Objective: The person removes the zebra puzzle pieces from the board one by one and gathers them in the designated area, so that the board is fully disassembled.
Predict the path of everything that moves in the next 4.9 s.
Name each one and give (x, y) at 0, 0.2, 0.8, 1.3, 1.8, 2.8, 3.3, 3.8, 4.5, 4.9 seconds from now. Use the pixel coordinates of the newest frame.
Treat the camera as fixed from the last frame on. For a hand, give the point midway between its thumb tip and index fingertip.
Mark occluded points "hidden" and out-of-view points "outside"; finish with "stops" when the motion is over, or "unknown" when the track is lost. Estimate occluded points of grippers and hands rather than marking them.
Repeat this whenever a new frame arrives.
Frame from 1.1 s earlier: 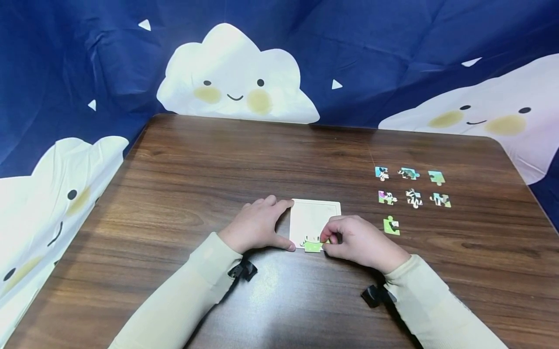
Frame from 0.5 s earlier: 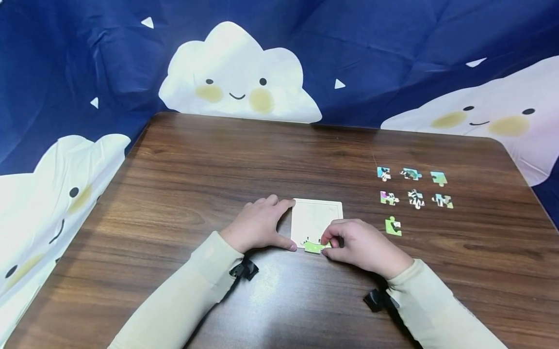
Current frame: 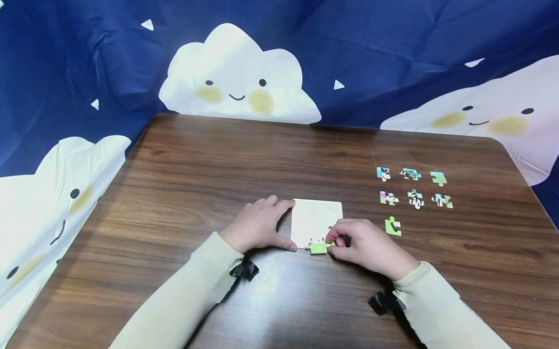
green puzzle edge piece with zebra legs: (318, 247) (326, 245) (358, 244) (391, 238) (411, 232) (422, 230) stops
right hand: (336, 247) (342, 246) (375, 244) (407, 238) (428, 232) (439, 227) (427, 224) (391, 230) (354, 237) (345, 238)

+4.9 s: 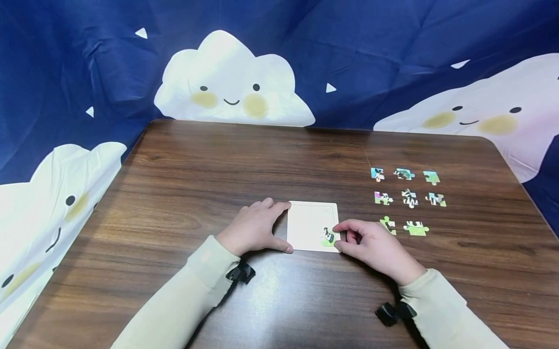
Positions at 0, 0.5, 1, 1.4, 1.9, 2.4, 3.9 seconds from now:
green puzzle corner piece with zebra stripes: (328, 238) (324, 235) (323, 233) (322, 232) (326, 232) (354, 230) hidden
right hand: (341, 238) (335, 236) (333, 236) (333, 235) (337, 234) (365, 232) unknown

